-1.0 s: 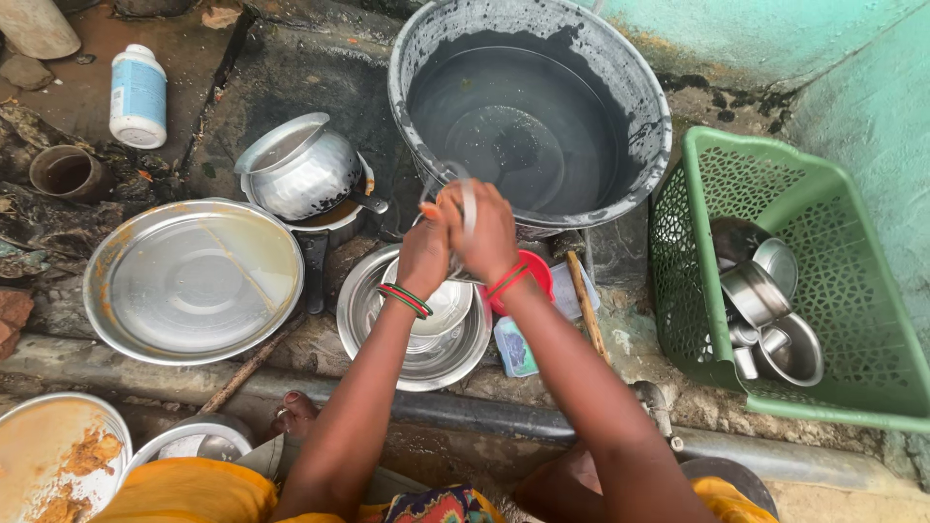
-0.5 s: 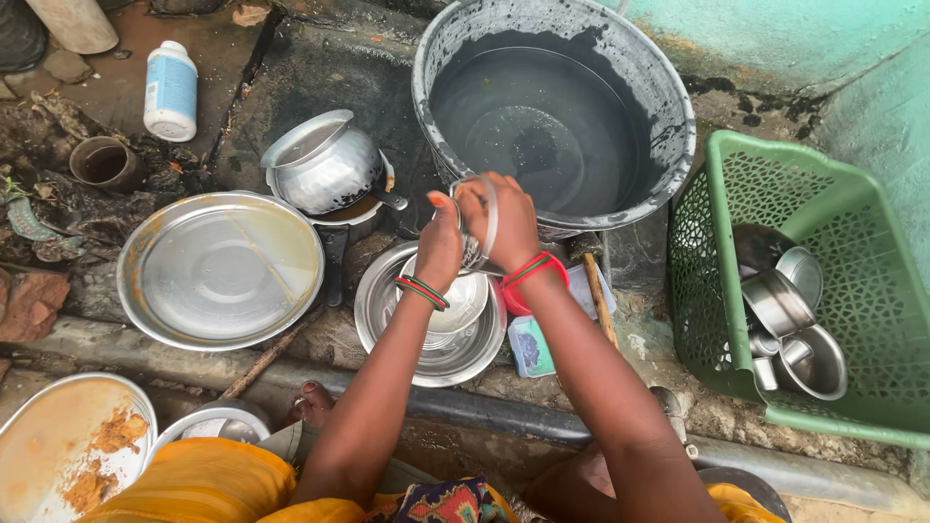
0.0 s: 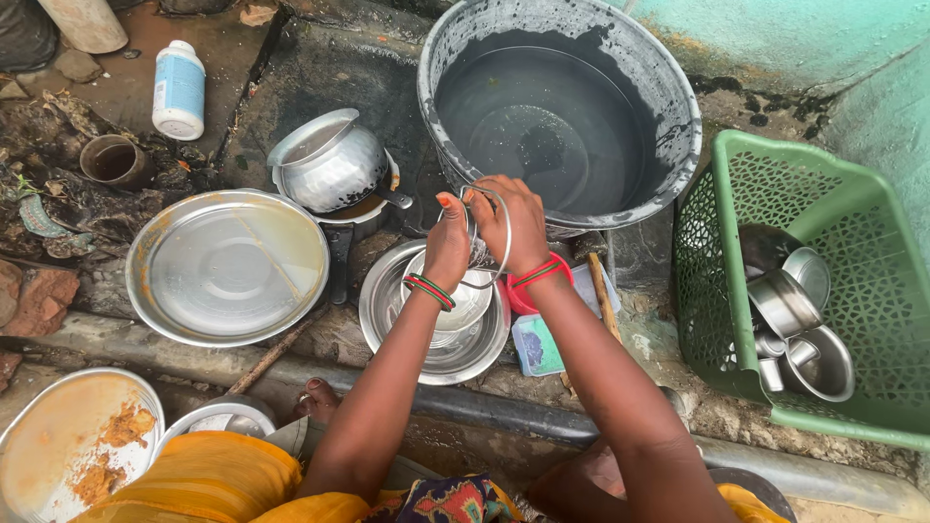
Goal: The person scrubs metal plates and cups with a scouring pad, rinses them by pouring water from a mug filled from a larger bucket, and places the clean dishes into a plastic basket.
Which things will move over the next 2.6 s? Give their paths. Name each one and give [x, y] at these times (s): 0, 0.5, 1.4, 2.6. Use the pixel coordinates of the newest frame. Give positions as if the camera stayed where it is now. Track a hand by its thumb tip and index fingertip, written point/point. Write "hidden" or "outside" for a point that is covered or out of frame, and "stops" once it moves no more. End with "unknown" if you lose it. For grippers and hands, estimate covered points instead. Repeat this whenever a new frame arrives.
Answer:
left hand: [440, 195]/[464, 234] [448, 194]/[472, 228] [441, 184]/[462, 227] [458, 211]/[458, 242]
right hand: [469, 201]/[470, 194] [479, 218]/[473, 204] [497, 200]/[491, 190] [474, 205]/[472, 186]

